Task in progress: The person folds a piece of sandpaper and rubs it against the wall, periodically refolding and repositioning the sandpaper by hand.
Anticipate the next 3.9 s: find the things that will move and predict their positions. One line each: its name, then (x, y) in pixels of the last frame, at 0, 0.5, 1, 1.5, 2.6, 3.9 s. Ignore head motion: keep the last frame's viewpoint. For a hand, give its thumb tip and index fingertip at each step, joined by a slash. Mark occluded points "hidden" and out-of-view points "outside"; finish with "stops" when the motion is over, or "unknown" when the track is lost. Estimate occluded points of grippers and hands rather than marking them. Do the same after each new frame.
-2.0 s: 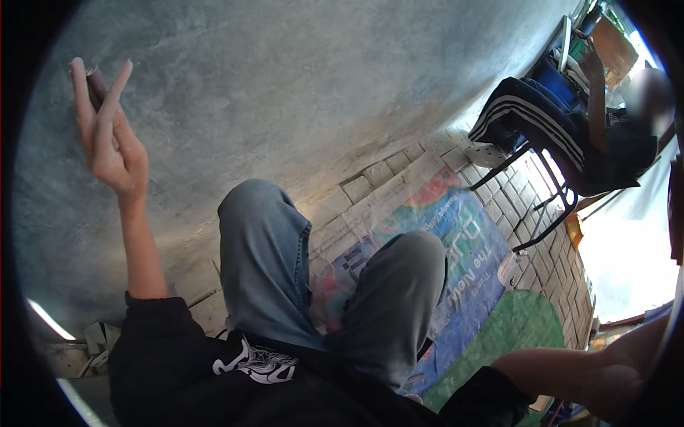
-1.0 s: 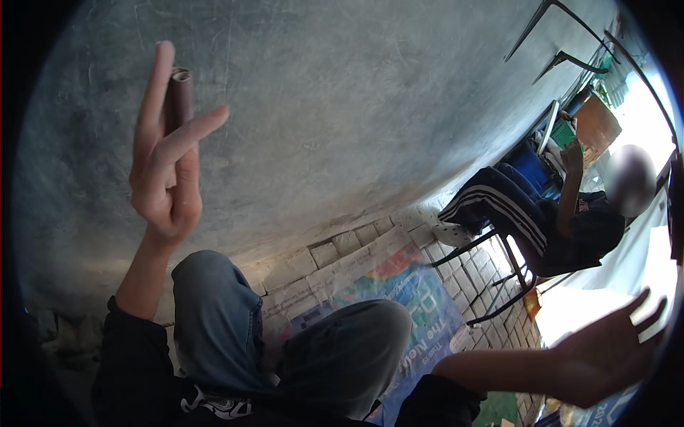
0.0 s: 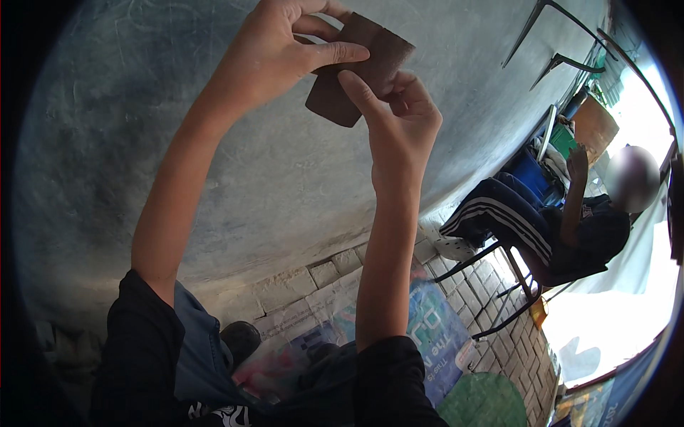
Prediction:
brown sandpaper sheet: (360, 68) (384, 62) (170, 174) (188, 156) (249, 94) (235, 104)
left hand: (344, 52)/(337, 36) (340, 22)/(318, 10) unknown
right hand: (348, 75)/(367, 74) (369, 76)/(398, 51) (194, 194)/(164, 176) (194, 201)/(185, 163) (191, 146)/(238, 99) (202, 159)/(224, 105)

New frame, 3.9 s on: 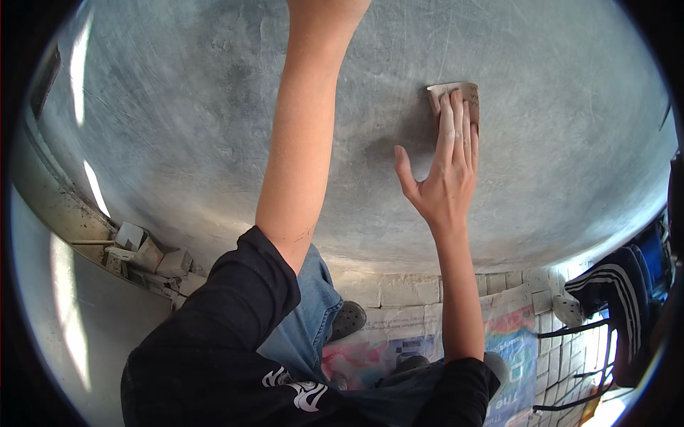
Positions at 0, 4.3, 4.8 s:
brown sandpaper sheet: (454, 105) hidden (519, 154)

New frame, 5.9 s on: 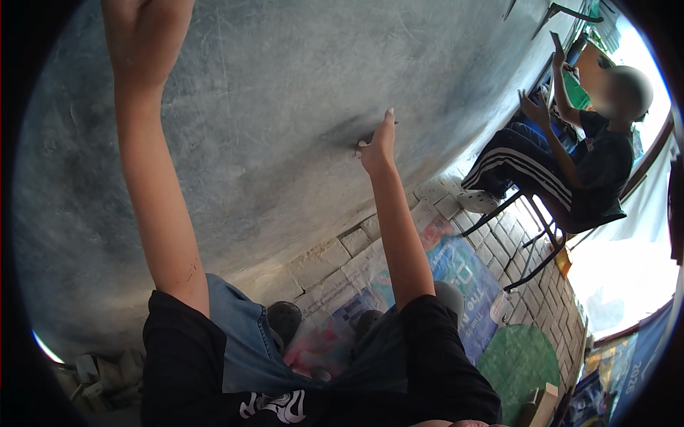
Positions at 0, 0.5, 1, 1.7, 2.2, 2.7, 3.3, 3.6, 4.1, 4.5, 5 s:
brown sandpaper sheet: (368, 140) (368, 154) (364, 146) (358, 139) (356, 128) (367, 119) (376, 119) (380, 122) (370, 121) (382, 124) (365, 125)
right hand: (383, 106)/(373, 115) (392, 117)/(376, 126) (387, 112)/(371, 121) (347, 117)/(353, 121) (353, 112)/(356, 114) (355, 103)/(374, 105) (366, 100)/(376, 102) (364, 103)/(378, 107) (352, 106)/(377, 108) (363, 107)/(384, 112) (349, 106)/(374, 112)

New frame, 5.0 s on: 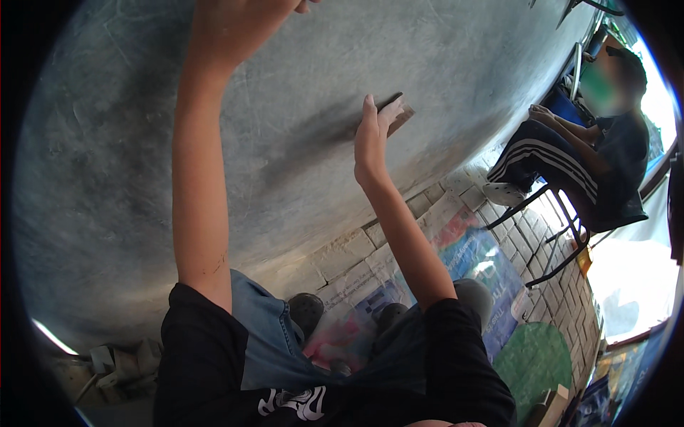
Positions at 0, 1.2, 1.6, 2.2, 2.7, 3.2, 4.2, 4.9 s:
brown sandpaper sheet: (392, 114) (394, 112) (392, 113) (390, 115) (392, 114) (388, 130) (325, 332) (362, 245)
left hand: outside outside outside outside outside (394, 14)/(402, 11) (379, 0)/outside (404, 29)/(420, 29)

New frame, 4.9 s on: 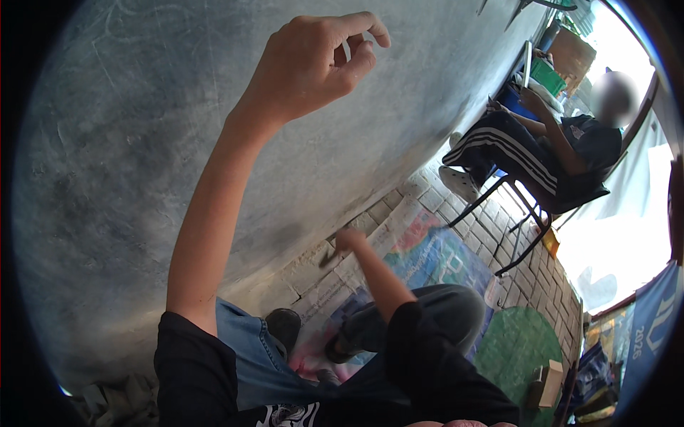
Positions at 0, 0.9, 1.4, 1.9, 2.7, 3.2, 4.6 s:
brown sandpaper sheet: (329, 256) (384, 54) (376, 41) (367, 28) (410, 13) (353, 12) (370, 26)
left hand: (359, 50)/(374, 49) (391, 46)/(393, 27) outside outside outside outside outside
right hand: (335, 260)/(341, 251) (437, 25)/(355, 15) outside outside outside (316, 33)/outside (325, 16)/(386, 18)

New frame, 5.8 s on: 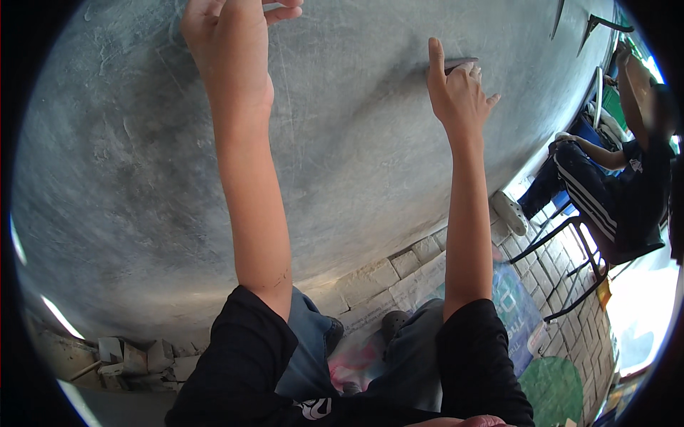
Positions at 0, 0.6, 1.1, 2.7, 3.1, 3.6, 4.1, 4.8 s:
brown sandpaper sheet: (460, 67) (445, 61) (430, 55) (430, 51) (435, 51) (442, 53) (443, 56) (437, 56)

